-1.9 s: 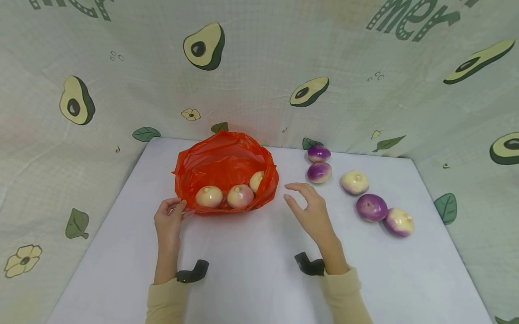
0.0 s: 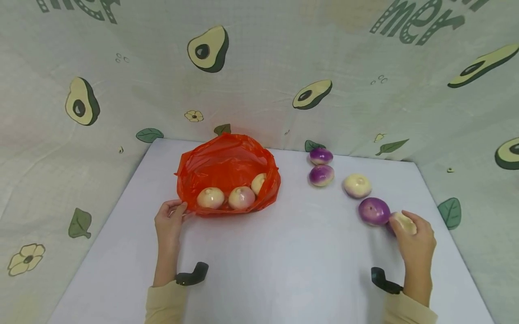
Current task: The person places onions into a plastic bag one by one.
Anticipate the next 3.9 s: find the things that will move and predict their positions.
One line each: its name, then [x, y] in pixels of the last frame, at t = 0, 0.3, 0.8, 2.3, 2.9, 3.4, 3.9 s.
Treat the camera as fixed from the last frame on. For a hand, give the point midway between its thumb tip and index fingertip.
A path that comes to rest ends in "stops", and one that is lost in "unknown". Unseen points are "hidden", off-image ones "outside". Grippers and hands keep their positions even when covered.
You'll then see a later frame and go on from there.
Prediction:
purple and cream onion: [402, 225] [402, 225] [405, 224] [410, 221] [408, 229] [401, 235] [384, 234]
right hand: [407, 218] [411, 223] [411, 227] [418, 222] [416, 229] [407, 235] [391, 234]

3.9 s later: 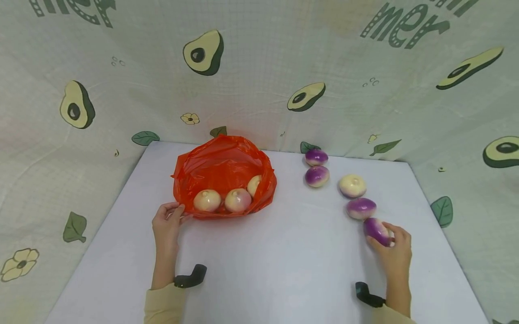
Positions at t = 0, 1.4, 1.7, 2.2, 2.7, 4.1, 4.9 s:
purple and cream onion: [378, 232] [328, 220] [317, 215] [300, 205] [283, 197] [238, 195] [230, 189]
right hand: [385, 233] [332, 223] [320, 217] [302, 208] [281, 199] [234, 197] [228, 192]

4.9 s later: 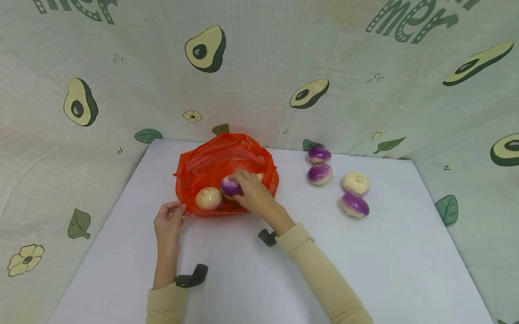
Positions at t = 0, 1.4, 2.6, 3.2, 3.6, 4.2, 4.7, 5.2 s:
purple and cream onion: [232, 187] [240, 195] stops
right hand: [230, 190] [244, 187] [308, 186] [345, 190] [363, 195] [367, 200] [361, 199] [359, 200]

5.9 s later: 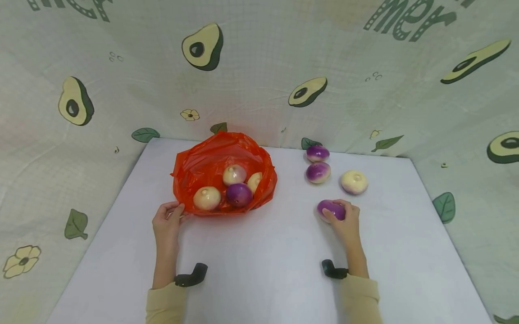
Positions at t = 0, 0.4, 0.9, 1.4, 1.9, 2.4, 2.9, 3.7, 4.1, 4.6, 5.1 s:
large purple onion: [332, 211] [321, 213] [310, 209] [289, 197] [252, 192] [224, 189] [201, 184] [190, 187] [189, 192] [190, 197] [192, 197]
right hand: [334, 207] [320, 211] [309, 208] [287, 198] [248, 194] [222, 191] [197, 186] [186, 188] [186, 192] [187, 197] [197, 195]

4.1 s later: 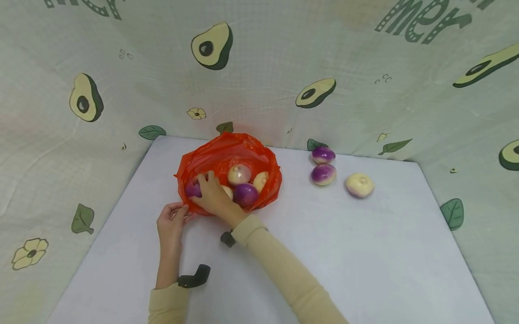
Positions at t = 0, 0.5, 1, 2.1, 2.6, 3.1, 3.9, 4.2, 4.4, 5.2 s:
right hand: [191, 190] [193, 195] [202, 194] [253, 175] [276, 170] [298, 169] [331, 169] [335, 172] [337, 172] [332, 176]

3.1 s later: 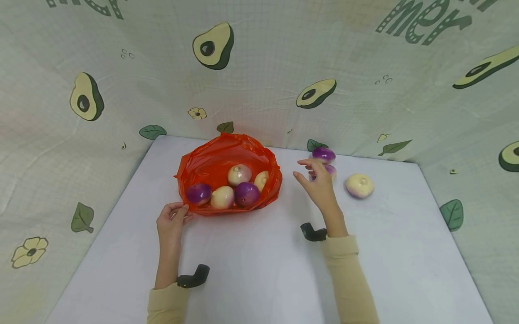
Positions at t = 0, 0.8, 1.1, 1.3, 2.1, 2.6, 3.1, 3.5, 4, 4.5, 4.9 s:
purple onion with pale base: [328, 173] [328, 173] [328, 173] [324, 175] [317, 167] [320, 168] [318, 169] [316, 172] [309, 169] [291, 163] [271, 159]
right hand: [299, 169] [331, 170] [335, 173] [337, 173] [332, 176] [326, 170] [325, 168] [322, 170] [316, 166] [297, 162] [275, 158]

